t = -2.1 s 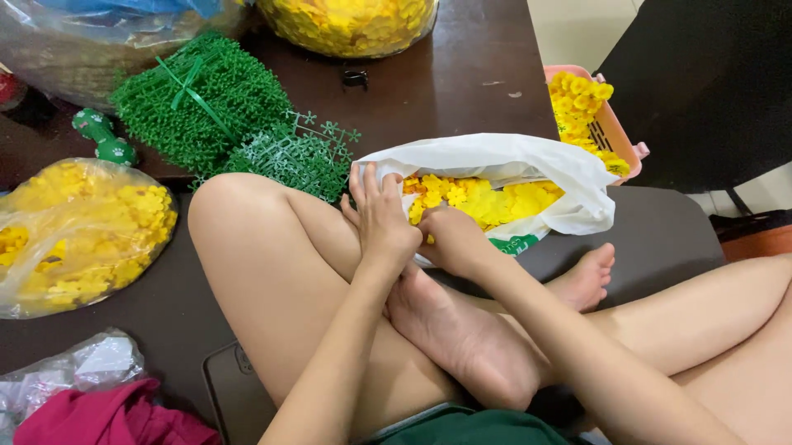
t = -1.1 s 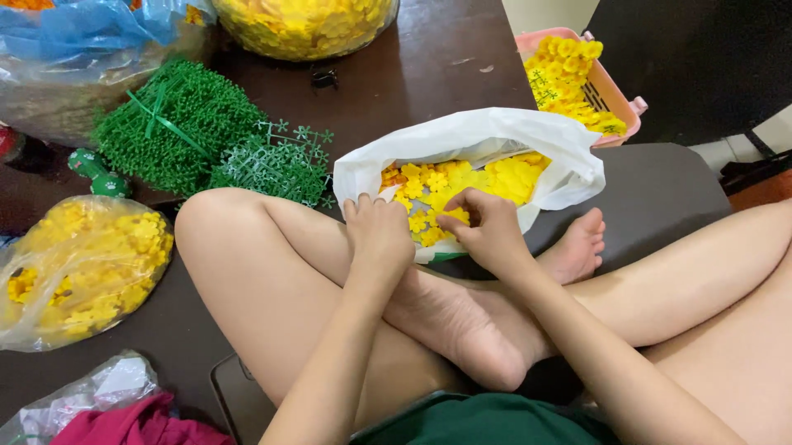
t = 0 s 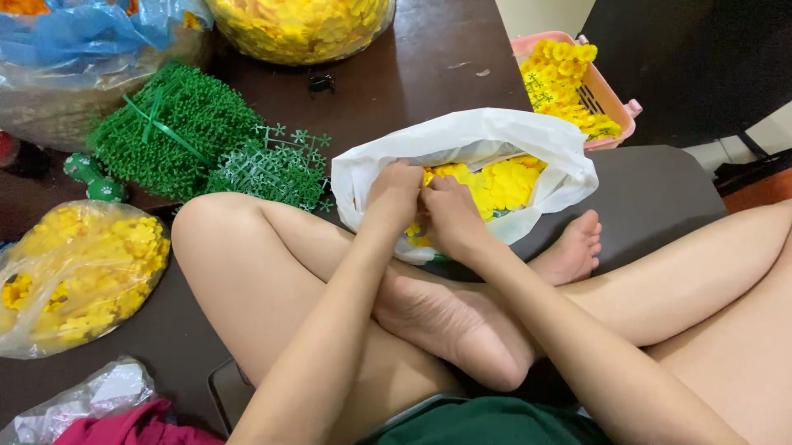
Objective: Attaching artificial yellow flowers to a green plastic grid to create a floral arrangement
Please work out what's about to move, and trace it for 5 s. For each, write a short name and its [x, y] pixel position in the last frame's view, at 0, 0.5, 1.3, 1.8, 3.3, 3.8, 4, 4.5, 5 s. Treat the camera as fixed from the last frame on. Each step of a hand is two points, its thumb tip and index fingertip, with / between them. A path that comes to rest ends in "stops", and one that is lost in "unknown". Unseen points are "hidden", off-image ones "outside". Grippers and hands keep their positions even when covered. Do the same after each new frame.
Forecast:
yellow artificial flower: hidden hidden [387, 205] [426, 202] [459, 204] [465, 216] [467, 213] [477, 211] [498, 201]
left hand: [402, 194]/[409, 191] [421, 193]/[415, 194] [379, 200]/[380, 192] [418, 196]/[416, 192] [439, 212]/[435, 197] [456, 213]/[458, 200] [458, 212]/[462, 201] [459, 215]/[462, 209] [443, 226]/[447, 220]
right hand: [427, 223]/[426, 207] [471, 208]/[467, 198] [385, 208]/[393, 207] [425, 193]/[429, 193] [473, 219]/[478, 195] [468, 226]/[478, 213] [467, 227]/[479, 215] [481, 211]/[498, 202] [501, 200]/[513, 187]

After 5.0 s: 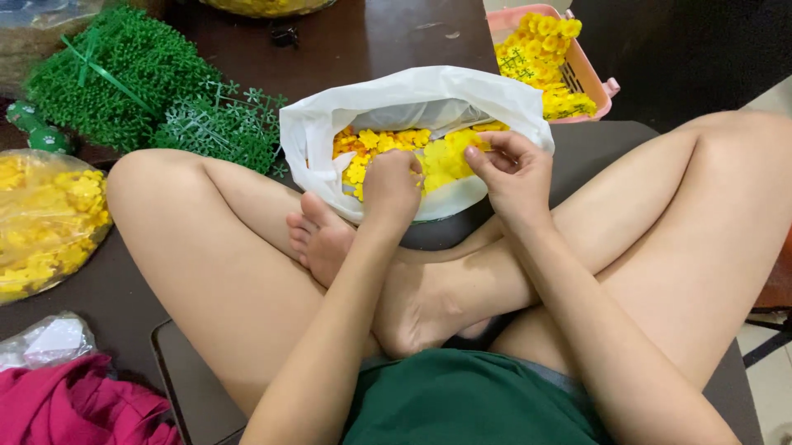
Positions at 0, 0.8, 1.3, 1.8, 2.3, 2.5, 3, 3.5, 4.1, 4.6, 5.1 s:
yellow artificial flower: [468, 148] [452, 150] [432, 153] [439, 151] [443, 146] [444, 145] [443, 147] [444, 151] [433, 153] [438, 150] [442, 154]
left hand: [413, 177]/[418, 171] [432, 154]/[409, 143] [425, 144]/[417, 139] [432, 148]/[431, 140] [434, 144]/[436, 134] [435, 145]/[435, 135] [434, 146]/[437, 136] [436, 147]/[439, 140] [426, 147]/[426, 143] [429, 144]/[430, 140] [433, 144]/[434, 140]
right hand: [470, 147]/[483, 135] [450, 160]/[465, 140] [433, 174]/[442, 156] [433, 161]/[445, 147] [443, 155]/[456, 146] [446, 154]/[460, 147] [445, 153]/[455, 142] [444, 160]/[454, 151] [435, 164]/[447, 148] [435, 164]/[446, 151] [442, 161]/[451, 148]

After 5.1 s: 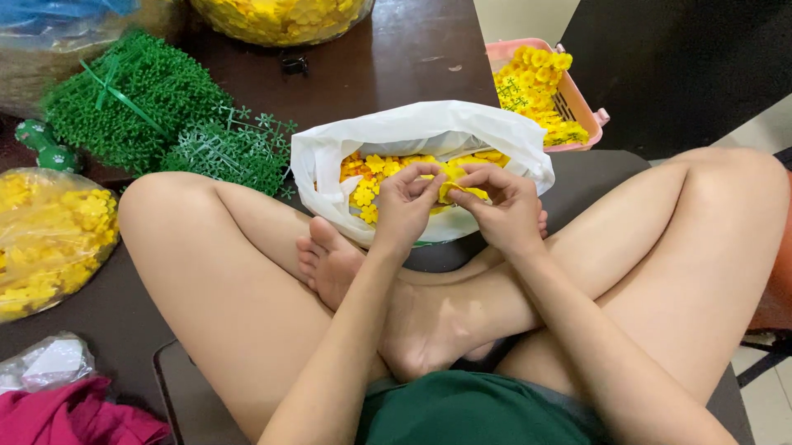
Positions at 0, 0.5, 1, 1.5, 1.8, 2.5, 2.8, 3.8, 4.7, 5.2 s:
yellow artificial flower: [450, 187] [456, 187] [455, 189] [458, 188] [463, 186] [487, 178] [489, 180] [498, 177] [437, 196] [499, 175]
green plastic grid: hidden hidden hidden hidden hidden hidden hidden hidden [109, 91] [424, 286]
left hand: [441, 177]/[442, 172] [446, 182]/[449, 177] [445, 184]/[444, 179] [449, 183]/[448, 181] [454, 184]/[455, 180] [530, 376]/[533, 371] [532, 414]/[528, 409] [424, 149]/[437, 144] [16, 25]/[23, 24] [435, 215]/[441, 195]
right hand: [451, 194]/[460, 182] [456, 190]/[469, 181] [452, 195]/[465, 184] [456, 190]/[470, 182] [459, 191]/[474, 183] [475, 176]/[481, 165] [479, 180]/[482, 170] [489, 169]/[491, 167] [429, 202]/[428, 193] [494, 174]/[497, 161]

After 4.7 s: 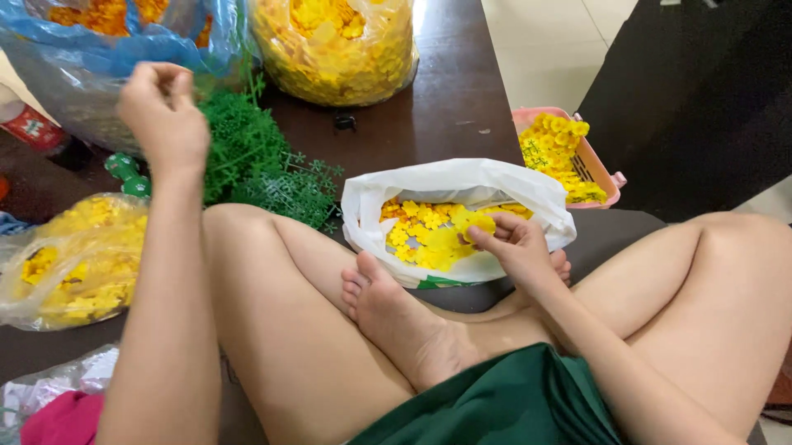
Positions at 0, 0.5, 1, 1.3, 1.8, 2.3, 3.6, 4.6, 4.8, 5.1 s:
yellow artificial flower: [478, 227] [533, 210] [497, 260] [495, 266] [498, 268] [497, 272] [481, 275] stops
green plastic grid: [230, 126] [464, 301] [463, 322] [464, 324] [465, 325] [464, 328] [454, 330] stops
left hand: [181, 77]/[187, 77] [479, 241]/[484, 225] [490, 255]/[492, 241] [493, 258]/[497, 248] [492, 256]/[501, 250] [490, 263]/[495, 262] [405, 221]/[409, 226] [414, 219]/[401, 219] [405, 200]/[407, 191] [432, 223]/[440, 207]
right hand: [471, 231]/[469, 224] [530, 210]/[533, 200] [511, 267]/[517, 254] [507, 263]/[511, 258] [507, 263]/[511, 262] [501, 265]/[515, 259] [474, 214]/[471, 198] [483, 222]/[478, 216] [482, 221]/[477, 210] [476, 231]/[476, 213]

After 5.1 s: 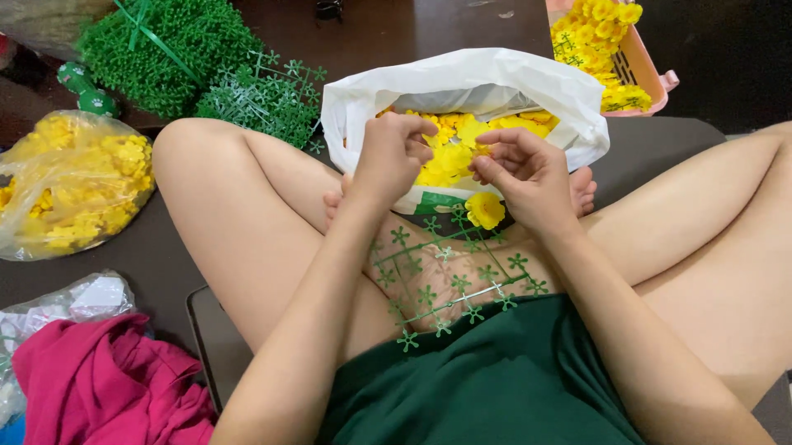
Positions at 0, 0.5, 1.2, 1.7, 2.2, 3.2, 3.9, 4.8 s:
yellow artificial flower: [478, 158] [478, 159] [489, 150] [487, 152] [486, 154] [486, 151] [495, 144] [497, 145]
left hand: [426, 150]/[436, 130] [466, 142]/[465, 135] [476, 144]/[485, 139] [474, 141]/[480, 138] [473, 144]/[479, 139] [472, 145]/[479, 138] [484, 134]/[484, 121] [484, 132]/[480, 129]
right hand: [478, 160]/[479, 136] [479, 161]/[493, 151] [483, 159]/[498, 152] [487, 154]/[501, 155] [488, 163]/[499, 166] [491, 153]/[493, 150] [491, 152]/[500, 139] [497, 157]/[509, 137]

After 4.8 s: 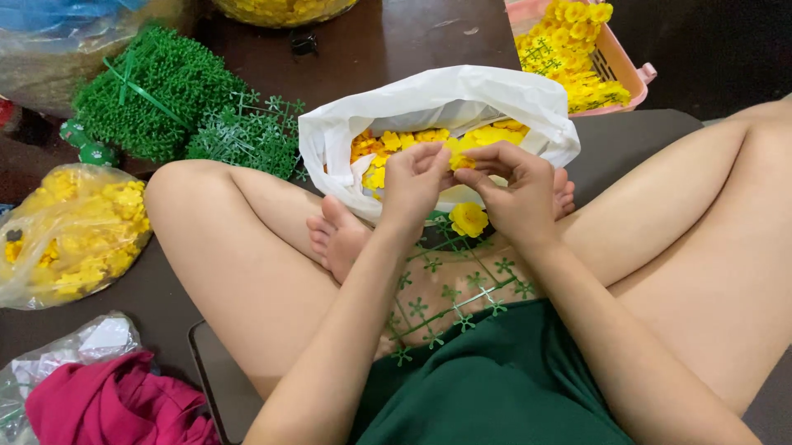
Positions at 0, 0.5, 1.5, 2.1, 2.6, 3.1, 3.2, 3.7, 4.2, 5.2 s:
yellow artificial flower: [468, 219] [468, 219] [468, 219] [468, 219] [468, 219] [468, 219] [468, 219] [484, 212] [443, 197] [447, 203]
yellow artificial flower: [459, 157] [454, 159] [478, 152] [471, 145] [454, 163] [478, 154] [486, 156] [525, 186] [472, 207] [476, 213]
left hand: [446, 146]/[446, 143] [450, 150]/[456, 141] [457, 149]/[461, 150] [450, 132]/[452, 134] [436, 152]/[442, 156] [459, 170]/[452, 161] [479, 208]/[468, 182] [494, 229]/[484, 229] [468, 190]/[471, 188] [472, 200]/[472, 200]
right hand: [457, 170]/[465, 150] [453, 171]/[462, 157] [480, 152]/[499, 143] [468, 158]/[481, 139] [454, 175]/[466, 159] [473, 159]/[500, 124] [491, 158]/[512, 123] [523, 195]/[534, 170] [467, 209]/[478, 205] [480, 209]/[484, 213]

